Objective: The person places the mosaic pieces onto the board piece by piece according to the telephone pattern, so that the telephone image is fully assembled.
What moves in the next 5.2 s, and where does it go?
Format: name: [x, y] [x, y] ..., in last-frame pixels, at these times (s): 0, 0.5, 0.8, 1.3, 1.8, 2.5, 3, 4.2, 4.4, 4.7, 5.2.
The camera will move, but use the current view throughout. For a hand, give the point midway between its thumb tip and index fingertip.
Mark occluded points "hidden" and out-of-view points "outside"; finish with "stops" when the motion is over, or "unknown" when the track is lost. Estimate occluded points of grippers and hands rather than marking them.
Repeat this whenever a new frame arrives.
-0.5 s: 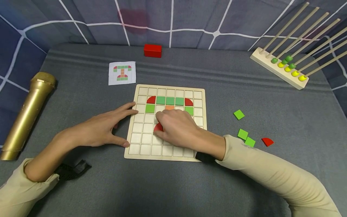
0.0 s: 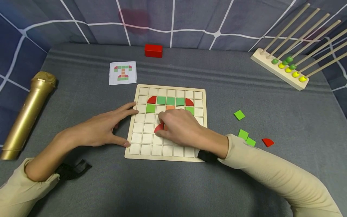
red quarter-circle mosaic piece: [268, 142] [268, 142] [268, 142] [268, 142] [268, 142] [268, 142] [269, 142] [247, 127] [231, 125] [205, 124] [180, 128]
right hand: [160, 132] [160, 130] [162, 130] [165, 129] [204, 122] [267, 138] [268, 144] [245, 131] [228, 128] [201, 128] [177, 132]

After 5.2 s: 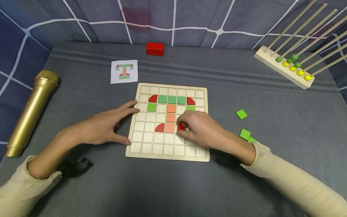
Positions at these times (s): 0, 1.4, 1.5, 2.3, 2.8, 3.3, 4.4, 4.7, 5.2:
green square mosaic piece: [242, 114] [242, 114] [242, 114] [242, 114] [242, 114] [240, 114] [218, 116] [200, 120] [167, 131]
right hand: [178, 131] [175, 130] [175, 130] [220, 116] [239, 112] [240, 113] [216, 119] [198, 123] [164, 133]

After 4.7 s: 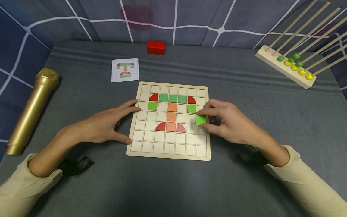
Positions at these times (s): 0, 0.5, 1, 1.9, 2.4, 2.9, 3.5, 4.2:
green square mosaic piece: [201, 119] [168, 130] [159, 136] stops
right hand: [199, 122] [165, 131] [156, 138] [156, 138] [174, 131] [231, 132] [246, 135] [244, 137]

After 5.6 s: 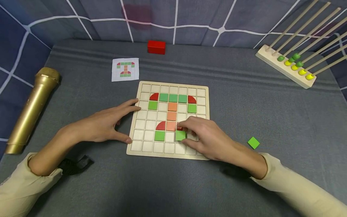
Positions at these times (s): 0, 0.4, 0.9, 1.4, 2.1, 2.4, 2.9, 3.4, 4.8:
green square mosaic piece: [181, 136] [171, 136] stops
green square mosaic piece: [253, 143] [253, 143] [253, 143] [253, 143] [253, 143] [256, 142] [255, 141] [254, 141] [190, 138]
right hand: [178, 136] [168, 138] [168, 138] [193, 131] [248, 137] [253, 142] [251, 141] [252, 143] [185, 140]

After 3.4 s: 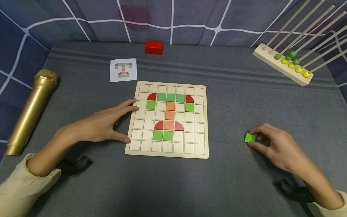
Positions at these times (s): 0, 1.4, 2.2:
green square mosaic piece: [249, 138] [186, 136] [179, 136]
right hand: [250, 141] [183, 139] [176, 137]

